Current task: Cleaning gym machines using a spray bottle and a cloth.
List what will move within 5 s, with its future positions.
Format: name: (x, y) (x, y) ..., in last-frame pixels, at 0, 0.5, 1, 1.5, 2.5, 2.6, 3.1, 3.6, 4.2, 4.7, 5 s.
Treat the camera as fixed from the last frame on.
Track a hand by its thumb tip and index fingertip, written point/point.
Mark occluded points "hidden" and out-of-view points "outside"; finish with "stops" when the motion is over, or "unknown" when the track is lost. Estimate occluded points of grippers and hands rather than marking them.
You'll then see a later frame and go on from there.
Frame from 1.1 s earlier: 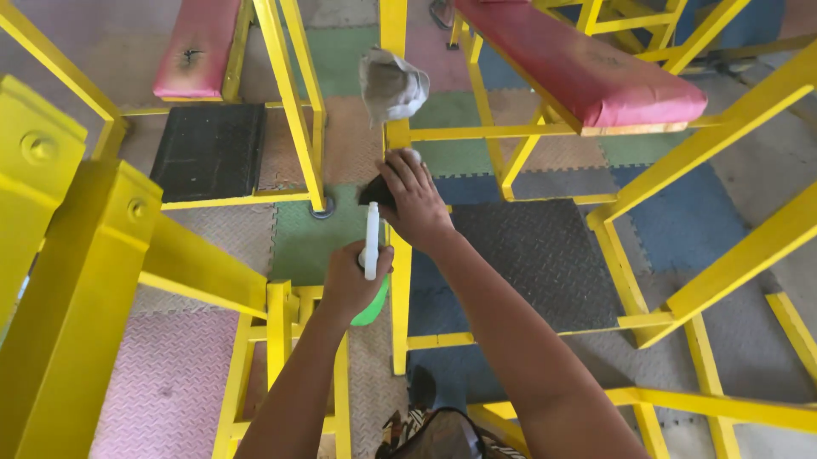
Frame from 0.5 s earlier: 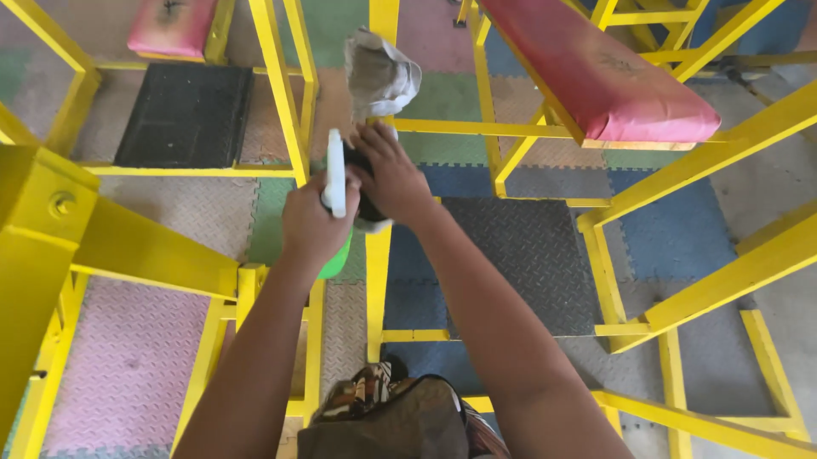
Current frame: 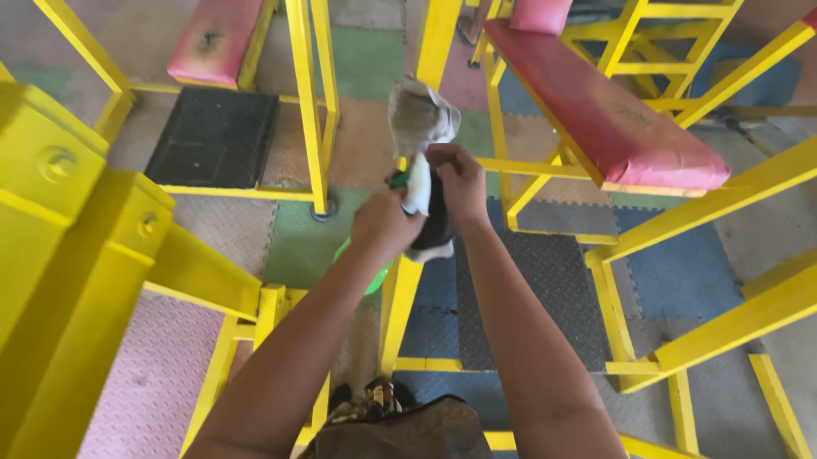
green spray bottle with white nozzle: (389, 229) (389, 227) (393, 235) (332, 295) (151, 400) (152, 385) (213, 333) (312, 305) (368, 249) (364, 242) (372, 233)
grey cloth pad: (423, 117) (422, 136) (446, 177) (427, 223) outside outside stops
black and maroon cloth pad: (433, 221) (436, 236) (437, 244) (375, 272) (191, 352) (193, 344) (262, 303) (418, 206) (420, 189) (401, 179) (394, 180)
left hand: (426, 203)/(413, 198) (434, 218)/(423, 206) (442, 225)/(424, 213) (360, 262)/(362, 249) (169, 354)/(163, 335) (171, 347)/(166, 327) (229, 299)/(224, 274) (332, 283)/(341, 282) (379, 234)/(389, 241) (374, 213)/(381, 226) (382, 198)/(395, 202)
right hand: (440, 170)/(431, 147) (434, 171)/(431, 147) (463, 204)/(449, 204) (454, 209)/(420, 203) outside (7, 278)/outside (266, 279)/(254, 255) (435, 187)/(439, 168) (407, 216)/(428, 171) (392, 199)/(407, 159) (352, 280)/(398, 227)

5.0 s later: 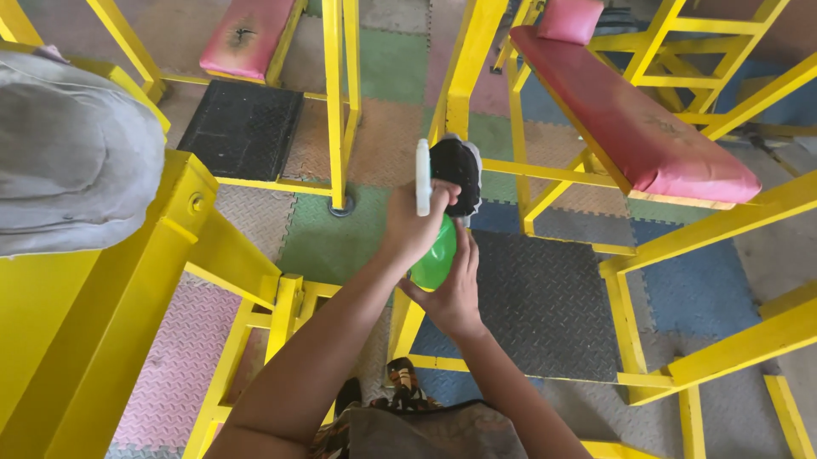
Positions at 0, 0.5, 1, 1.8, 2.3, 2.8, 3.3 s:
green spray bottle with white nozzle: (430, 227) (470, 231) (472, 223) (438, 246) (518, 234) (510, 245) (440, 253)
black and maroon cloth pad: (454, 176) (454, 176) (429, 202) (448, 243) (450, 184) (470, 186) (458, 201)
left hand: (442, 193)/(453, 197) (452, 190)/(417, 172) (424, 211)/(427, 192) (453, 227)/(438, 214) (455, 189)/(420, 158) (490, 231)/(466, 154) (471, 265)/(452, 236)
right hand: (408, 273)/(459, 221) (436, 274)/(482, 221) (433, 271)/(494, 214) (402, 296)/(436, 235) (467, 273)/(549, 220) (462, 287)/(528, 237) (416, 293)/(481, 252)

